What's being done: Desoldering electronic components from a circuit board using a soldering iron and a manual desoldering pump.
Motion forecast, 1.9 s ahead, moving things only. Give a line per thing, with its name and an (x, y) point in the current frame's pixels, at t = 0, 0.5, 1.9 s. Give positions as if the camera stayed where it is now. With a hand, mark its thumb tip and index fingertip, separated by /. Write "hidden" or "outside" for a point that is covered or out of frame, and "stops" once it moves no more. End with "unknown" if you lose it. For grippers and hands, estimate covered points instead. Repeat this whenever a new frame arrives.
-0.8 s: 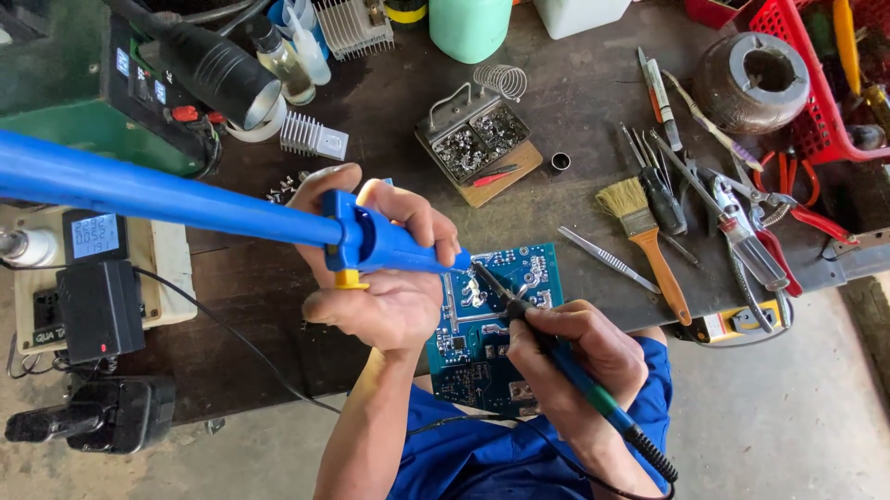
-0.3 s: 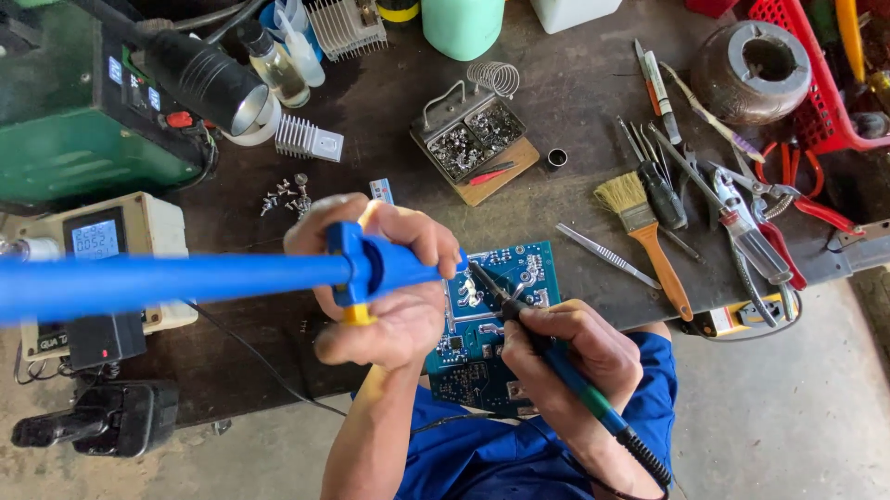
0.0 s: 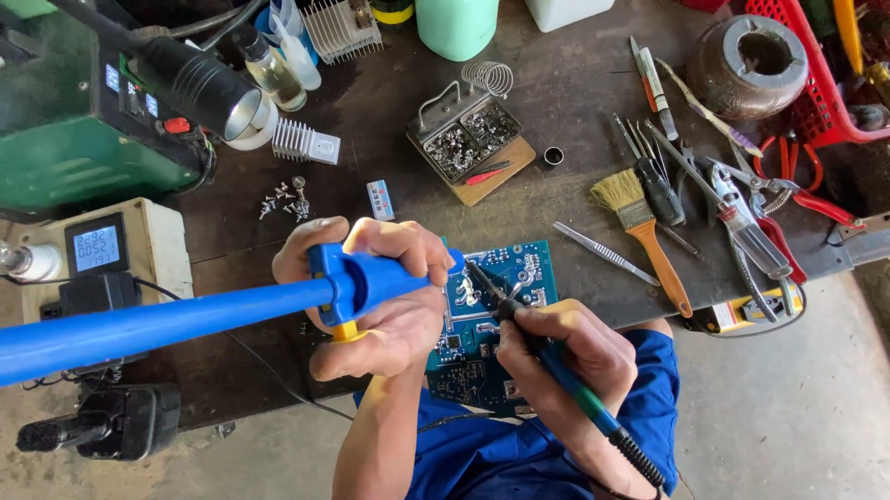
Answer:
blue desoldering pump: (327, 289) (345, 291) (258, 302)
left hand: (316, 380)/(343, 237) (333, 361)/(357, 243) (329, 289)/(294, 261)
right hand: (501, 328)/(519, 328) (499, 330)/(513, 329) (504, 363)/(526, 351)

